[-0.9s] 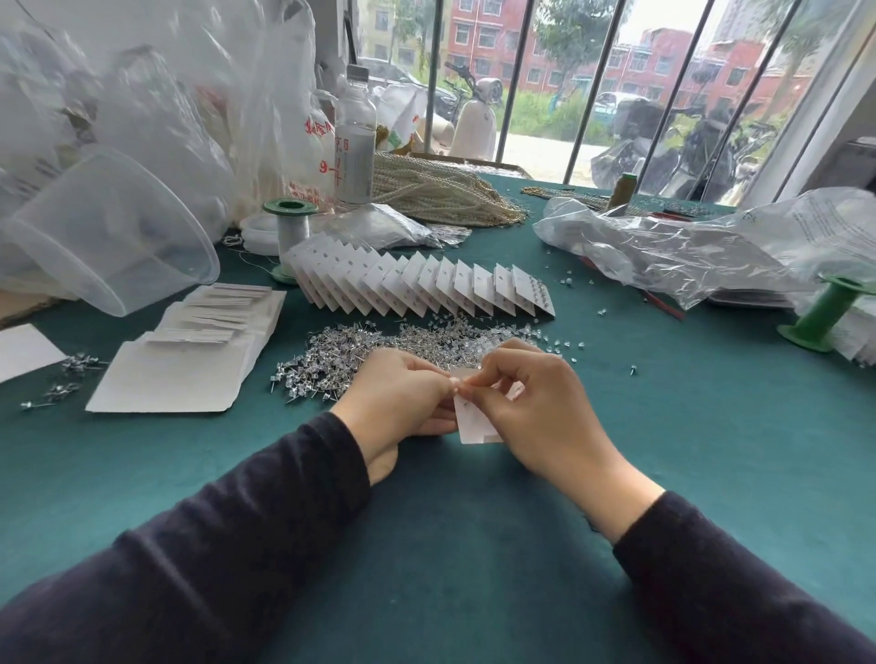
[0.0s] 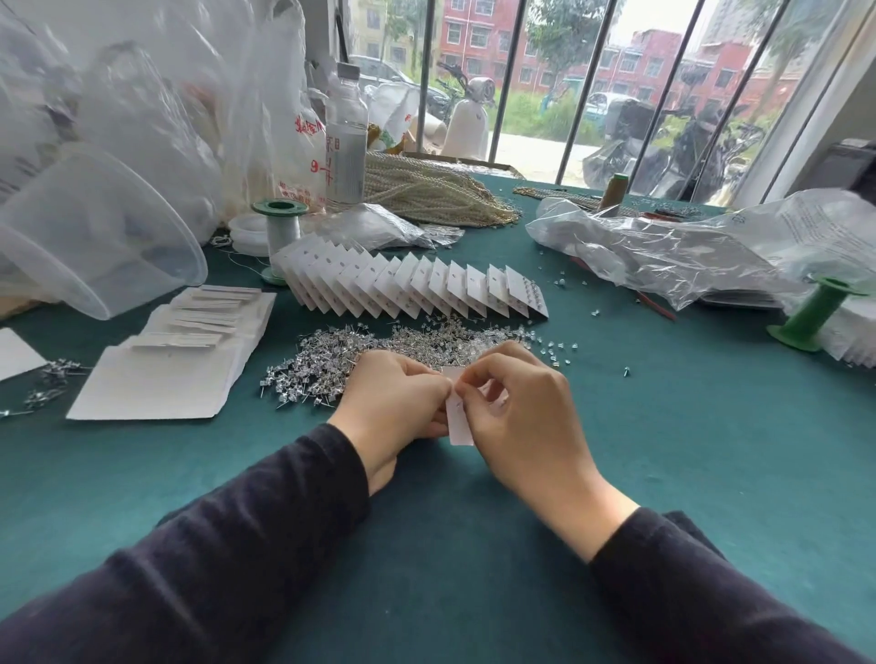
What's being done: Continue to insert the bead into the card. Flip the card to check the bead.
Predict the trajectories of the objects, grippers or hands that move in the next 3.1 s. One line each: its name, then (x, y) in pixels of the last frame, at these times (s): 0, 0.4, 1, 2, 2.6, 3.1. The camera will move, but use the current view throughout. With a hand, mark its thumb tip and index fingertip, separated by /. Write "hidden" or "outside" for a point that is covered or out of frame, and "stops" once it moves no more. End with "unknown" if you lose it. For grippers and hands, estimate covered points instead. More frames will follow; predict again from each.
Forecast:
white earring display card: (469, 409) (472, 404) (467, 407) (524, 391) (490, 359) (529, 253)
left hand: (447, 391)/(464, 396) (452, 377)/(472, 389) (462, 370)/(457, 398) (492, 380)/(499, 350) (481, 321)/(439, 270) (504, 259)/(495, 258)
right hand: (457, 385)/(457, 393) (462, 376)/(452, 380) (467, 384)/(467, 390) (515, 360)/(473, 338) (527, 337)/(513, 346) (603, 316)/(596, 303)

